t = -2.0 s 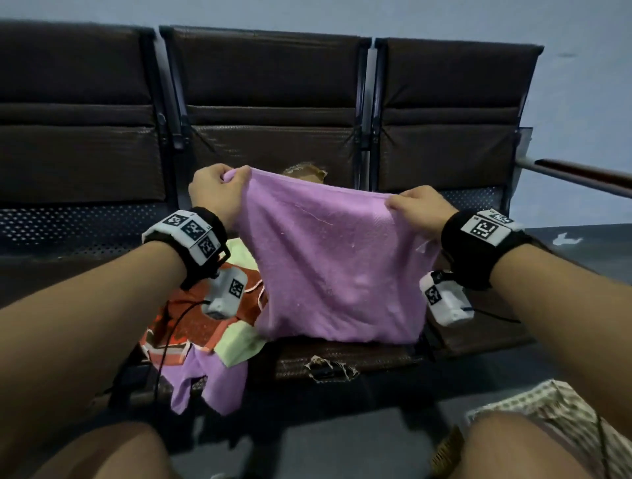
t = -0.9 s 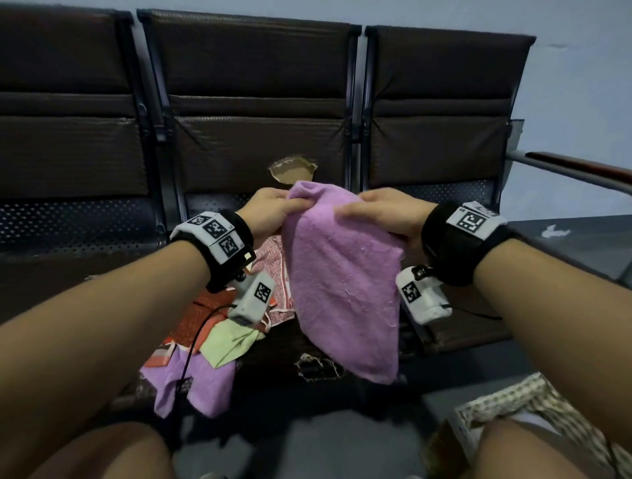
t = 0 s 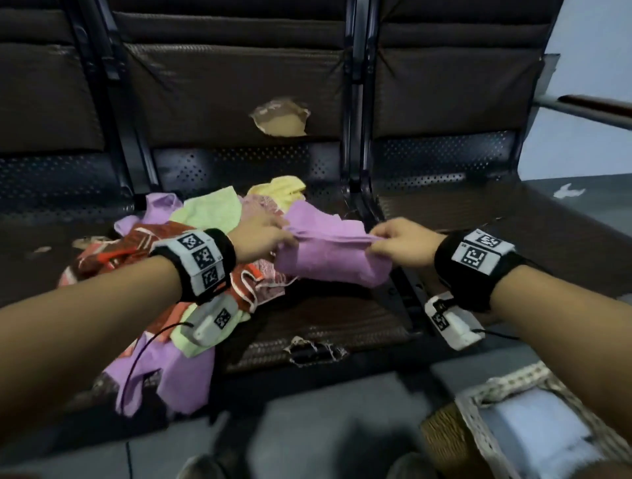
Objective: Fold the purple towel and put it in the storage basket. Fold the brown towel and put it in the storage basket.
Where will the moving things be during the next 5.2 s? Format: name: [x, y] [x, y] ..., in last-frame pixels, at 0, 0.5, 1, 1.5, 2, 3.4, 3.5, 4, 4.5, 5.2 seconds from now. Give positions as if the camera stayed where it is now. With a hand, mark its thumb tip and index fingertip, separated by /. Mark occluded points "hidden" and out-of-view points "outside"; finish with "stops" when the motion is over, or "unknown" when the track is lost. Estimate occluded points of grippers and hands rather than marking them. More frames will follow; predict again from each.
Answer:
purple towel: [331, 249] [323, 289] [322, 272] [320, 268] [327, 284] [551, 324] outside outside outside hidden
left hand: [295, 243]/[286, 247] [292, 255]/[284, 267] [292, 237]/[285, 228] [277, 294]/[285, 281] [285, 259]/[280, 273] [542, 282]/[522, 292] [620, 357]/[591, 360] outside outside [296, 275]/[295, 266]
right hand: [371, 248]/[375, 255] [360, 273]/[363, 273] [348, 244]/[349, 234] [356, 287]/[350, 283] [351, 262]/[358, 263] [522, 297]/[512, 280] [595, 352]/[586, 334] outside outside [313, 261]/[313, 266]

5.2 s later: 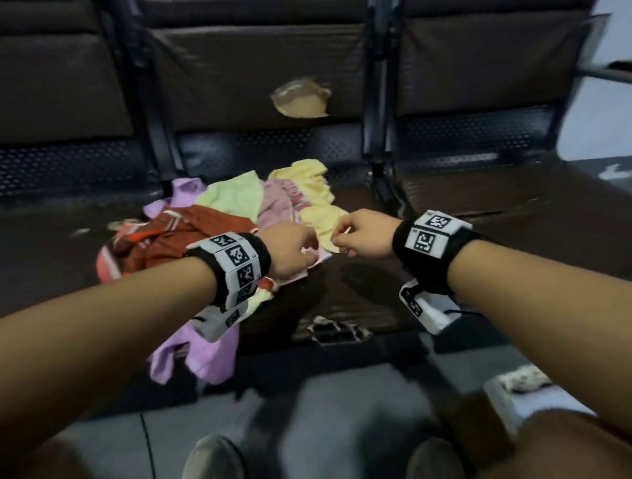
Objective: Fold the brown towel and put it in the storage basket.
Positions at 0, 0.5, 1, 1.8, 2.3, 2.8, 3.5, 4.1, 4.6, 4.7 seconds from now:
reddish-brown towel with white trim: [173, 237] [180, 234] [261, 217] [348, 228] [305, 255] [280, 260] [294, 223] [287, 224] [295, 223] [284, 217]
left hand: [319, 255]/[318, 246] [232, 259]/[229, 258] [261, 234]/[243, 203] [325, 192]/[330, 201] [310, 225]/[311, 202] [291, 240]/[297, 208] [289, 171]/[267, 178] [263, 153]/[268, 154] [317, 153]/[310, 159] [288, 149]/[272, 156]
right hand: [336, 241]/[336, 246] [248, 261]/[270, 239] [317, 180]/[321, 202] [404, 184]/[412, 211] [302, 183]/[314, 215] [301, 222]/[301, 218] [349, 136]/[358, 140] [329, 210]/[309, 213] [283, 191]/[293, 193] [290, 194]/[297, 204]

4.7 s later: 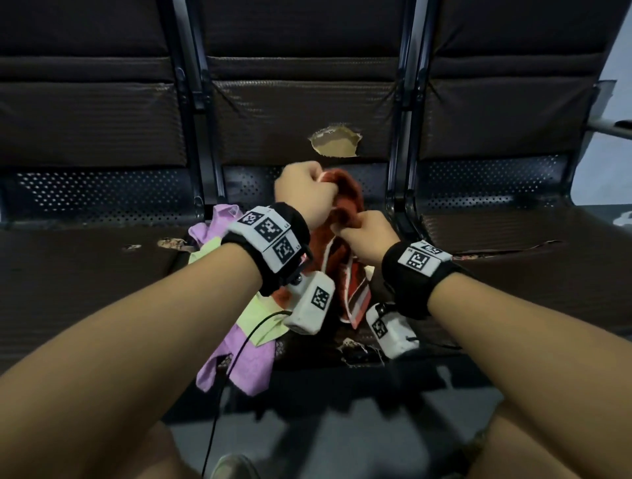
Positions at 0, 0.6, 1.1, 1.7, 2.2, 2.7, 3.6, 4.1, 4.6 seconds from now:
reddish-brown towel with white trim: [334, 247] [334, 272] [326, 268] [357, 257] [342, 221] [353, 216] [381, 231] [390, 177] [376, 246]
left hand: [335, 190]/[323, 195] [271, 195]/[276, 190] [258, 199]/[283, 184] [286, 228]/[274, 223] [247, 107]/[254, 114] [279, 90]/[270, 126] [361, 171]/[379, 149] [370, 105]/[375, 104] [331, 261]/[331, 253]
right hand: [330, 226]/[335, 235] [326, 243]/[338, 252] [365, 285]/[391, 288] [406, 225]/[414, 233] [421, 148]/[423, 136] [424, 139]/[425, 171] [402, 161]/[380, 155] [437, 122]/[441, 128] [406, 260]/[404, 258]

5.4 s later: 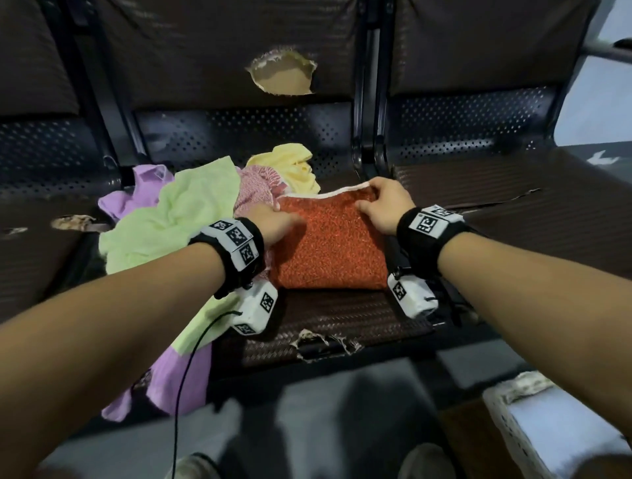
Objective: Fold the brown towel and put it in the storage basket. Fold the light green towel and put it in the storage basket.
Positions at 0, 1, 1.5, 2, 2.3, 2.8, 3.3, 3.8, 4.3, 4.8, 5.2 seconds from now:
reddish-brown towel with white trim: [329, 242] [335, 260] [334, 266] [325, 249] [411, 226] outside outside outside hidden hidden hidden
light green towel: [178, 217] [178, 217] [178, 217] [178, 217] [178, 217] [178, 217] [178, 217] [178, 217] [178, 217] [178, 217] [224, 253]
left hand: [304, 215]/[288, 225] [298, 256]/[291, 255] [299, 244]/[291, 233] [308, 244]/[297, 232] [388, 182]/[355, 170] outside outside outside [315, 248]/[316, 243] [220, 278]/[212, 280] [226, 218]/[246, 204]
right hand: [355, 204]/[358, 196] [369, 250]/[373, 251] [363, 249]/[379, 257] [332, 279]/[339, 238] [391, 239]/[398, 223] outside outside outside [350, 244]/[350, 246] [241, 291]/[244, 278] [265, 213]/[252, 217]

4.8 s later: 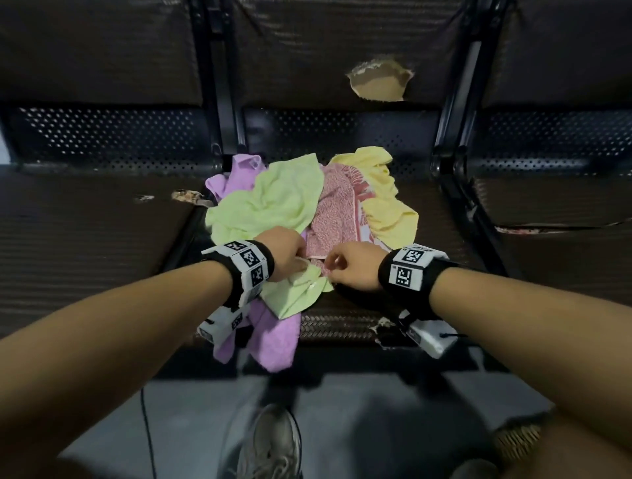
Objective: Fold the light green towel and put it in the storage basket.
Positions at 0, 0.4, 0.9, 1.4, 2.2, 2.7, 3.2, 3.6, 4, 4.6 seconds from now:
light green towel: [272, 212] [320, 236] [413, 219] [441, 258] [417, 264] [406, 232] [385, 237] [384, 244] [398, 261] [381, 233]
left hand: [307, 259]/[299, 261] [329, 205]/[347, 195] [406, 201]/[397, 194] [408, 254]/[419, 229] [414, 212]/[409, 218] [385, 168]/[364, 189] [337, 173]/[336, 192] [344, 174]/[351, 162] [402, 167]/[416, 160] [321, 138]/[335, 131]
right hand: [327, 274]/[327, 263] [365, 205]/[351, 207] [470, 216]/[472, 194] [513, 215]/[499, 204] [451, 258]/[467, 269] [487, 178]/[500, 181] [450, 187]/[443, 207] [413, 228]/[406, 210] [394, 203]/[401, 219] [401, 228]/[417, 223]

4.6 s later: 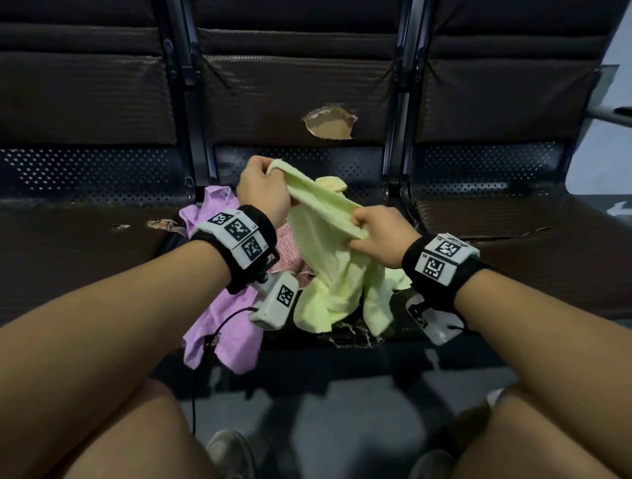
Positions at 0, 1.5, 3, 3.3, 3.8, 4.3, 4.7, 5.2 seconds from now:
light green towel: [331, 247] [339, 255] [347, 247] [345, 245] [361, 237] [368, 180] [363, 282] [363, 265]
left hand: [272, 172]/[283, 166] [238, 186]/[252, 194] [358, 197]/[368, 210] [329, 217]/[343, 201] [334, 156]/[336, 166] [336, 167]/[345, 166] [336, 274]/[335, 283] [340, 232]/[334, 242]
right hand: [342, 241]/[354, 236] [408, 243]/[405, 255] [360, 187]/[358, 195] [362, 212]/[351, 206] [395, 182]/[394, 178] [405, 166]/[395, 175] [391, 286]/[396, 298] [392, 233]/[393, 239]

